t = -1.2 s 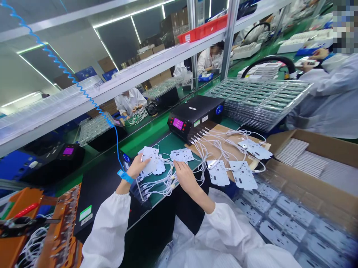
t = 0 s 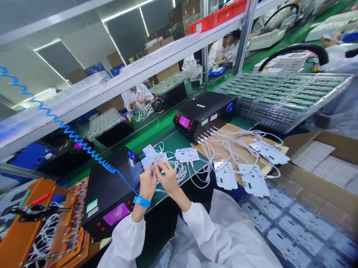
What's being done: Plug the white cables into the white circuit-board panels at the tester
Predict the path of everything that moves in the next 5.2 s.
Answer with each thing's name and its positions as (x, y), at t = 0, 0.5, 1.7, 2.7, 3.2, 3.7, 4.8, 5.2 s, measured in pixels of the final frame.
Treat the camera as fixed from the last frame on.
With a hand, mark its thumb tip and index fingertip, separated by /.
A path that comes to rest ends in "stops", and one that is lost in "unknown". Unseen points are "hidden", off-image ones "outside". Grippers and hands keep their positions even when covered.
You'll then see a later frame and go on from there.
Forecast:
white circuit-board panel: (156, 161) (156, 161) (156, 173) stops
white cable: (158, 181) (158, 182) (172, 174) (172, 179) hidden hidden hidden hidden
left hand: (156, 168)/(155, 163) (156, 169)/(157, 164) (146, 185)/(147, 174) (132, 200)/(125, 187) (146, 170)/(138, 165) (145, 175)/(138, 167) (142, 177)/(141, 168) (140, 178)/(140, 169)
right hand: (157, 167)/(153, 165) (155, 167)/(151, 166) (168, 162)/(167, 163) (166, 168)/(167, 168) (205, 222)/(208, 222) (211, 193)/(219, 187) (210, 189)/(218, 183) (210, 189)/(217, 182)

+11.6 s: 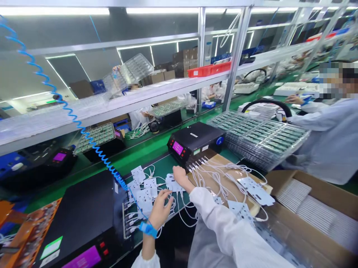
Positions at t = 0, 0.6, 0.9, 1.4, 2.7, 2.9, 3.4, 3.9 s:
white circuit-board panel: hidden (178, 180) (180, 181) (180, 183) (173, 178) (169, 179) (164, 176) (161, 174)
left hand: (171, 197)/(173, 192) (175, 189)/(171, 184) (177, 192)/(172, 183) (170, 189)/(170, 182) (173, 182)/(167, 184) (169, 178)/(167, 180) (161, 175)/(162, 176) unknown

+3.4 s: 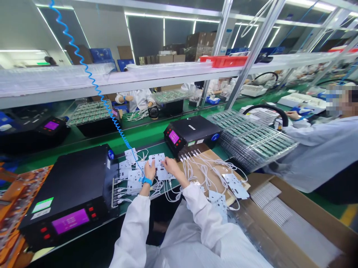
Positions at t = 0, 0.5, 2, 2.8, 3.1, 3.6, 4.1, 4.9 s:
white circuit-board panel: (157, 160) (154, 158) (167, 167) (168, 167) (165, 166) (158, 159) stops
right hand: (162, 162)/(164, 164) (157, 164)/(160, 168) (175, 169)/(178, 173) (177, 166)/(176, 170) (173, 172)/(173, 176) (169, 174)/(169, 172) (181, 169)/(180, 167) (189, 162)/(187, 164)

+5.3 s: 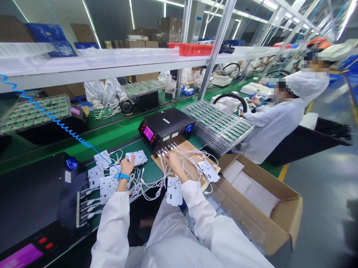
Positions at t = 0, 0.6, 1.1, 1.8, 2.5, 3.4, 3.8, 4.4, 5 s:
white circuit-board panel: (136, 159) (138, 158) (142, 159) (133, 161) (121, 171) (130, 168) (133, 168) (136, 168) (143, 170)
white cable: hidden hidden hidden (145, 182) (149, 177) (148, 178) (148, 177) (149, 177) (155, 169)
left hand: (134, 155)/(132, 162) (135, 156)/(134, 158) (136, 156)/(134, 159) (132, 162)/(122, 158) (120, 171)/(116, 167) (134, 168)/(125, 162) (135, 170)/(128, 164) (136, 170)/(130, 163) (146, 171)/(145, 166)
right hand: (167, 158)/(166, 161) (166, 157)/(165, 160) (167, 156)/(166, 158) (149, 181)/(147, 180) (148, 174)/(147, 175) (148, 177)/(145, 177) (147, 176)/(145, 177) (150, 173)/(147, 174) (153, 165)/(151, 163)

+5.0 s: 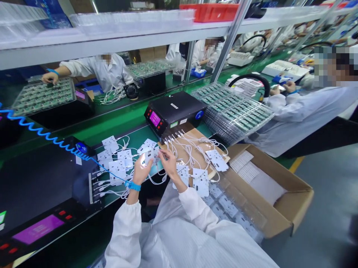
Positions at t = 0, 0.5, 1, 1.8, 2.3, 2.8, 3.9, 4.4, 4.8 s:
white circuit-board panel: (147, 146) (147, 146) (147, 146) (148, 145) (147, 145) (135, 140) (136, 150) (136, 153) (135, 153)
white cable: (162, 156) (161, 155) (161, 155) (158, 165) hidden hidden hidden hidden hidden
left hand: (153, 157)/(152, 152) (154, 158)/(153, 152) (155, 159)/(155, 153) (144, 148)/(141, 145) (143, 147)/(140, 143) (130, 142)/(130, 139) (129, 149)/(128, 147) (134, 152)/(131, 147) (134, 152)/(131, 148)
right hand: (159, 152)/(158, 150) (158, 153)/(156, 151) (159, 152)/(155, 151) (163, 151)/(159, 148) (145, 165)/(149, 162) (146, 162)/(146, 162) (148, 160)/(148, 166) (147, 164)/(145, 168) (148, 164)/(147, 168)

